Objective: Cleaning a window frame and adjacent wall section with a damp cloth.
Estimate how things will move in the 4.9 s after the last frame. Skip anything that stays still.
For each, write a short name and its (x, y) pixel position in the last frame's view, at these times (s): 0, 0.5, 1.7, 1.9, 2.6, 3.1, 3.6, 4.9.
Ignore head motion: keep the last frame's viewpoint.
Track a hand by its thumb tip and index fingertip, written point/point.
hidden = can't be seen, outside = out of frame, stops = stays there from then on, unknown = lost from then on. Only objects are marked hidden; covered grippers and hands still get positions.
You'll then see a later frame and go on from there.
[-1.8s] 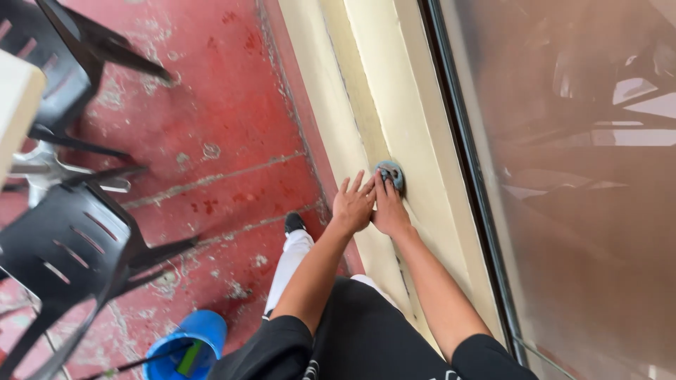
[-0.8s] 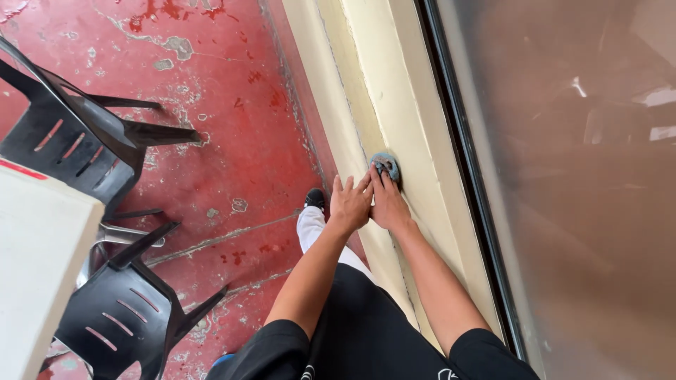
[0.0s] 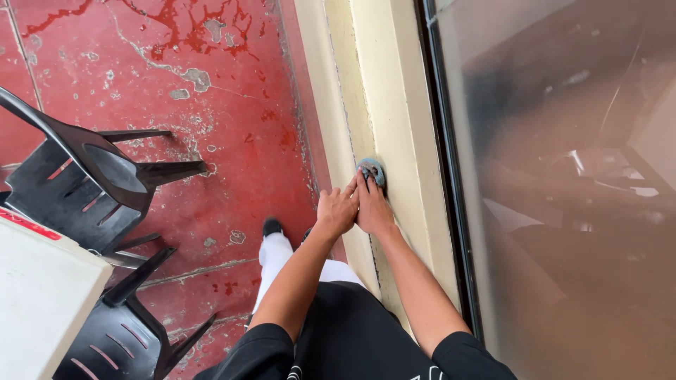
blue-grey cleaning cloth: (371, 172) (362, 116) outside outside outside outside outside outside
left hand: (348, 210)/(358, 184) (337, 154)/(347, 135) (316, 18)/outside outside outside outside outside outside
right hand: (357, 210)/(362, 170) (344, 153)/(352, 111) (318, 19)/outside outside outside outside outside outside

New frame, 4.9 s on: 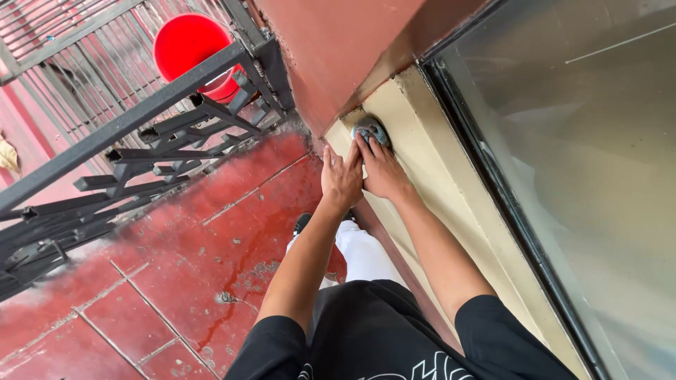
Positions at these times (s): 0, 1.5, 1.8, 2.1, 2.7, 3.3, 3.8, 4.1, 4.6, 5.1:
blue-grey cleaning cloth: (371, 133) (353, 134) (363, 126) (358, 130) (400, 185) (371, 141) (376, 149) (412, 207) (431, 239) (427, 237)
left hand: (357, 184)/(359, 148) (356, 183)/(343, 138) (355, 178)/(344, 136) (351, 191)/(333, 152) (386, 222)/(391, 191) (363, 195)/(357, 156) (358, 195)/(346, 157) (392, 224)/(408, 200) (399, 251)/(423, 231) (396, 252)/(416, 228)
right hand: (362, 181)/(360, 134) (344, 167)/(341, 138) (352, 151)/(362, 117) (347, 158)/(353, 127) (388, 207)/(403, 189) (357, 172)/(369, 137) (358, 175)/(378, 147) (391, 232)/(411, 209) (403, 249)/(430, 232) (401, 252)/(424, 233)

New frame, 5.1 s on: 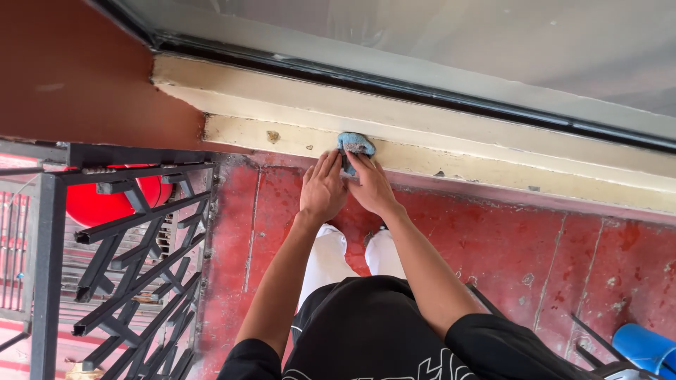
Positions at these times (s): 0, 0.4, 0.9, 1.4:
blue-grey cleaning cloth: (355, 149) (420, 158) (522, 176) (616, 229)
left hand: (342, 184)/(338, 152) (396, 193)/(400, 162) (490, 222)/(496, 191) (579, 248)/(595, 214)
right hand: (347, 181)/(349, 148) (412, 185)/(417, 157) (516, 195)/(521, 174) (598, 238)/(612, 223)

